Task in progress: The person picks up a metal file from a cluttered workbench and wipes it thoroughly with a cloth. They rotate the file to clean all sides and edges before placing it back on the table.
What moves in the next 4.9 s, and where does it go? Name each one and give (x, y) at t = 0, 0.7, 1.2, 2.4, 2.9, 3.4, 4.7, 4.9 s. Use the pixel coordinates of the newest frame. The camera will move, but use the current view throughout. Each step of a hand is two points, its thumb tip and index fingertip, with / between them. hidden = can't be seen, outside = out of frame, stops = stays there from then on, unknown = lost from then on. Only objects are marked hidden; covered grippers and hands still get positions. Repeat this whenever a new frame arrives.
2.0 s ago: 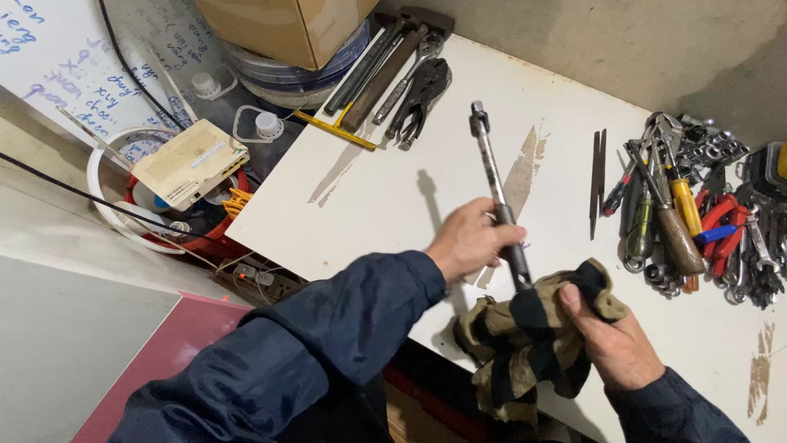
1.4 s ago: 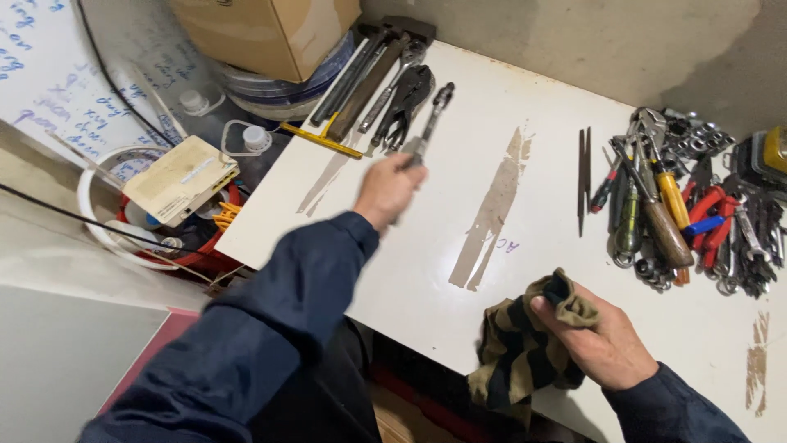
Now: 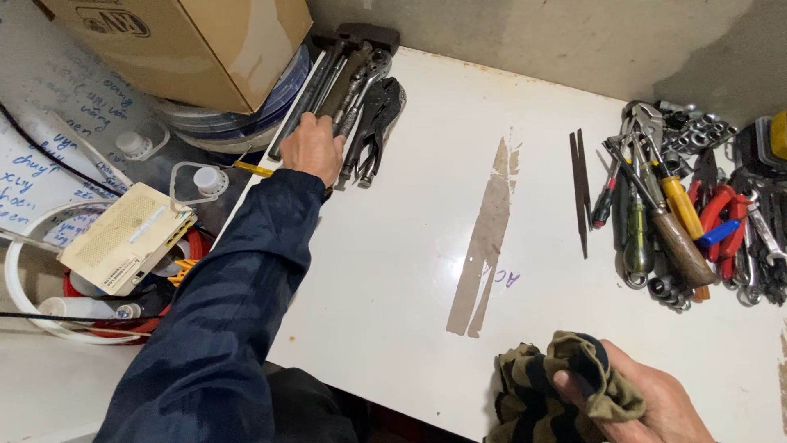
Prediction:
chrome socket wrench with dark grip: (347, 103) (345, 123) stops
olive and black striped cloth: (559, 389) (559, 394) (536, 377) (543, 395) (554, 393) (627, 324) (608, 319) (673, 282)
long flat metal file: (578, 193) (578, 193) (578, 193) (588, 189) (584, 196) (601, 243) (614, 296) (643, 349)
left hand: (342, 138)/(326, 133) (324, 132)/(314, 127) (469, 207)/(459, 211) (563, 231)/(549, 239) (562, 234)/(544, 236) (560, 285)/(557, 288) (562, 357)/(564, 341) (582, 395)/(591, 359)
right hand: (564, 385)/(555, 348) (563, 371)/(555, 361) (546, 373)/(546, 307) (540, 404)/(539, 338) (556, 415)/(546, 344) (654, 322)/(657, 281) (612, 334)/(625, 305) (680, 285)/(702, 262)

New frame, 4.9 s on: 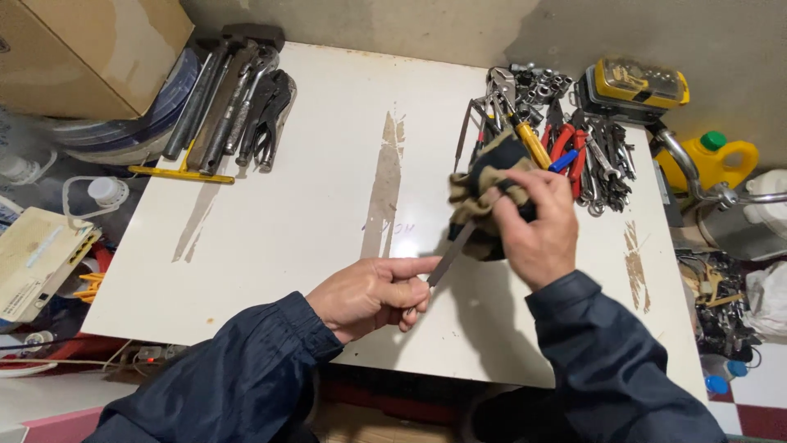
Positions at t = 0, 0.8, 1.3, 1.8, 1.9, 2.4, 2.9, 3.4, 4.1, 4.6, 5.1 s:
olive and black striped cloth: (492, 193) (439, 235) (529, 195) (441, 232) (467, 217) (485, 214) (473, 238) (520, 203) (487, 199) (477, 226) (476, 225)
long flat metal file: (460, 241) (453, 225) (464, 235) (456, 229) (456, 237) (455, 245) (452, 238) (457, 248) (453, 239) (454, 216) (448, 238)
left hand: (428, 290)/(443, 267) (413, 283)/(427, 276) (408, 283)/(438, 270) (411, 276)/(437, 262) (411, 282)/(438, 267) (426, 282)/(441, 268) (419, 258)/(436, 253) (422, 275)/(440, 275) (418, 269)/(434, 260) (424, 257)/(441, 246) (425, 271)/(445, 272)
right hand: (497, 194)/(507, 173) (462, 259)/(433, 231) (531, 203)/(544, 167) (469, 253)/(439, 225) (489, 237)/(460, 208) (498, 227)/(477, 205) (464, 229)/(490, 198) (515, 181)/(535, 168) (491, 195)/(504, 175) (488, 215)/(475, 206) (475, 188)/(478, 182)

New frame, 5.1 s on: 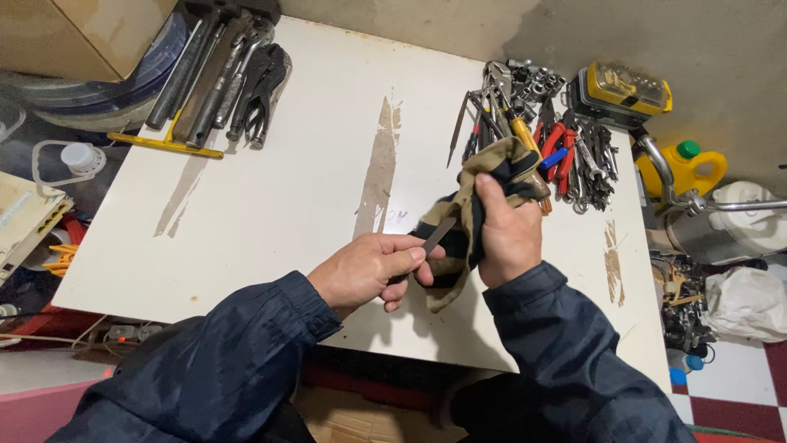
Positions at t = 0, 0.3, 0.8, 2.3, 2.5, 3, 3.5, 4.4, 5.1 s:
olive and black striped cloth: (473, 212) (500, 203) (417, 234) (417, 256) (442, 236) (437, 234) (486, 207) (433, 242) (448, 209)
long flat metal file: (448, 223) (447, 217) hidden (429, 208) (434, 210) (434, 219) (439, 227) (431, 221) (437, 218)
left hand: (422, 255)/(441, 256) (413, 250)/(436, 253) (403, 260)/(405, 259) (403, 242)/(417, 235) (404, 246)/(415, 230) (409, 243)/(422, 231) (410, 256)/(422, 243) (406, 246)/(416, 237) (413, 246)/(427, 235)
right hand: (475, 176)/(477, 170) (531, 162)/(526, 167) (445, 239)/(408, 220) (405, 240)/(416, 223) (431, 210)/(442, 205) (424, 230)/(440, 214) (485, 180)/(501, 170) (428, 227)/(433, 214) (446, 221)/(451, 199)

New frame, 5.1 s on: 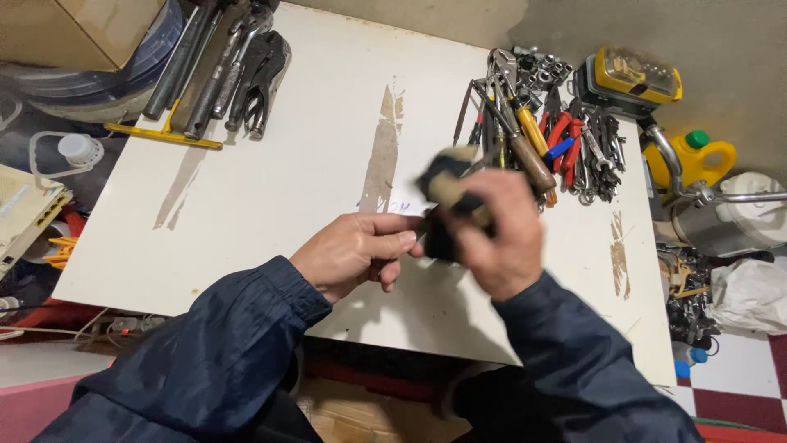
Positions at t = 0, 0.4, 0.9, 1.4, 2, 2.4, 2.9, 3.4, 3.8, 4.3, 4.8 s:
olive and black striped cloth: (451, 199) (497, 190) (413, 235) (492, 191) (496, 192) (430, 204) (469, 204) (424, 233) (479, 190) (466, 178) (479, 170)
long flat metal file: (440, 209) (443, 224) (425, 201) (443, 219) (439, 215) (430, 205) (427, 217) (427, 190) (427, 183) (430, 213) (432, 212)
left hand: (416, 237)/(430, 227) (413, 254)/(423, 241) (407, 236)/(417, 227) (415, 250)/(428, 236) (409, 246)/(424, 237) (403, 225)/(421, 221) (405, 227)/(427, 217) (392, 213)/(416, 207) (388, 212)/(411, 203) (405, 223)/(424, 215) (406, 223)/(428, 216)
right hand: (450, 212)/(455, 189) (504, 167)/(510, 153) (425, 237)/(414, 216) (504, 173)/(509, 156) (521, 165)/(525, 155) (434, 219)/(434, 199) (492, 180)/(493, 171) (434, 268)/(429, 232) (484, 202)/(496, 178) (480, 188)/(476, 163) (496, 186)/(486, 156)

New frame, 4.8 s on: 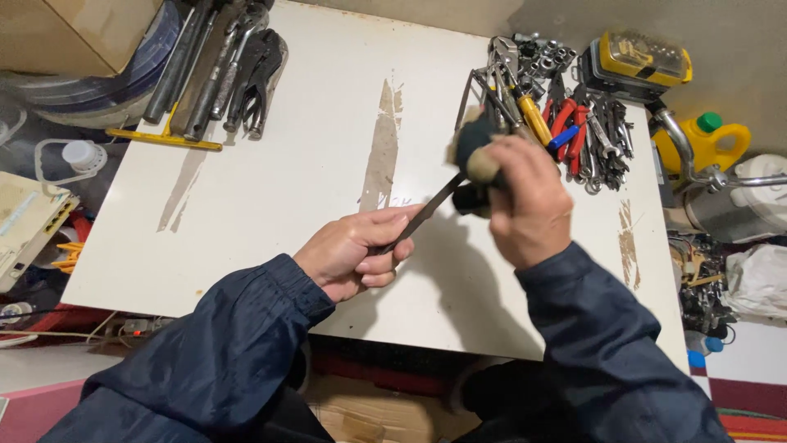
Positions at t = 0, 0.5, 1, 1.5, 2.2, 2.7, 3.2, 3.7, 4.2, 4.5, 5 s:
olive and black striped cloth: (477, 162) (454, 178) (477, 175) (494, 163) (436, 190) (514, 162) (467, 176) (471, 187) (429, 212) (460, 184) (479, 177)
long flat metal file: (430, 207) (430, 211) (426, 199) (438, 209) (427, 198) (436, 196) (434, 206) (440, 211) (434, 188) (430, 208) (435, 208)
left hand: (404, 218)/(427, 210) (403, 221)/(421, 212) (402, 212)/(423, 204) (404, 224)/(426, 219) (402, 214)/(424, 208) (403, 215)/(426, 208) (405, 220)/(428, 215) (414, 232)/(433, 230) (404, 215)/(426, 209) (411, 220)/(433, 212) (407, 221)/(430, 215)
right hand: (495, 178)/(483, 148) (472, 202)/(462, 175) (486, 205)/(479, 179) (510, 176)/(504, 144) (465, 198)/(441, 178) (532, 169)/(547, 127) (490, 194)/(470, 151) (489, 199)/(471, 159) (455, 230)/(432, 193) (468, 208)/(462, 166) (493, 189)/(480, 160)

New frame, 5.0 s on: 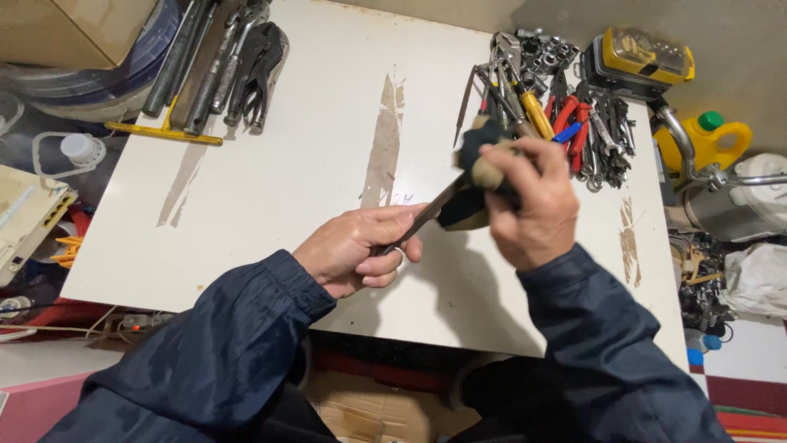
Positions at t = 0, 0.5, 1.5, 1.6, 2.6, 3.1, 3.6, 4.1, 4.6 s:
olive and black striped cloth: (482, 172) (517, 148) (513, 185) (511, 188) (528, 181) (524, 164) (467, 189) (466, 200) (501, 182)
long flat metal file: (438, 203) (449, 200) (448, 206) (451, 210) (460, 214) (469, 188) (457, 183) (477, 182) (476, 190)
left hand: (410, 216)/(433, 210) (413, 218)/(441, 213) (406, 225)/(409, 230) (406, 227)/(407, 251) (417, 231)/(425, 255) (420, 225)/(426, 240) (425, 206)/(436, 235) (433, 213)/(440, 240) (436, 216)/(446, 223)
right hand: (496, 184)/(484, 154) (533, 150)/(547, 130) (514, 163)/(528, 147) (514, 165)/(528, 149) (530, 160)/(547, 132) (548, 132)/(530, 126) (472, 170)/(468, 151) (473, 182)/(468, 167) (548, 132)/(507, 122)

